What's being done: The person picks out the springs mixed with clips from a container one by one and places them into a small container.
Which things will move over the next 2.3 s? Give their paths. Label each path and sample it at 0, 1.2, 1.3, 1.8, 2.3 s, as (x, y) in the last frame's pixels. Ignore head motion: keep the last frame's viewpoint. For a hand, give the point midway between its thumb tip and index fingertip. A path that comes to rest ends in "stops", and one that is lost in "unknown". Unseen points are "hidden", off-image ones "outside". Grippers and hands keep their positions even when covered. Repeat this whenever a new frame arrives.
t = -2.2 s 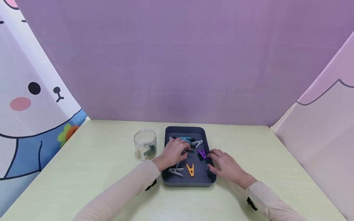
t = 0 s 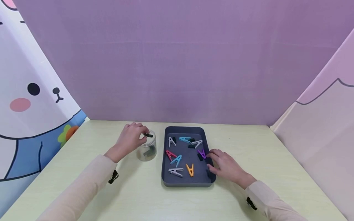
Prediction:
left hand: (145, 135) (148, 137) (150, 136) (160, 138) unknown

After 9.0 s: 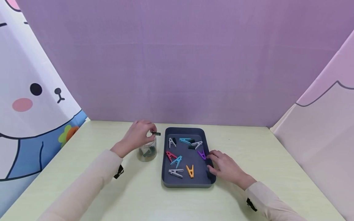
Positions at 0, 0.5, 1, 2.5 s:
small black spring: (157, 133) (149, 136) (150, 139) hidden
left hand: (154, 135) (147, 136) (148, 140) (159, 133)

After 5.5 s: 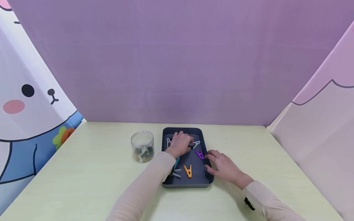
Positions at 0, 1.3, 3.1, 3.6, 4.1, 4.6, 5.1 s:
small black spring: (191, 145) (191, 146) (179, 134) (167, 136) (154, 134) (145, 136) (145, 137)
left hand: (190, 146) (189, 146) (179, 135) (167, 137) (153, 135) (143, 137) (143, 138)

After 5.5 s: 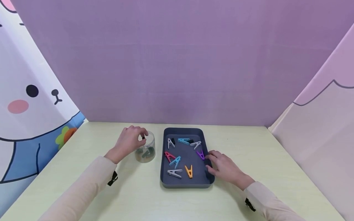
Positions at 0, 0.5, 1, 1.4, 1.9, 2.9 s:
left hand: (144, 138) (146, 137) (163, 136) (172, 138) (174, 139) unknown

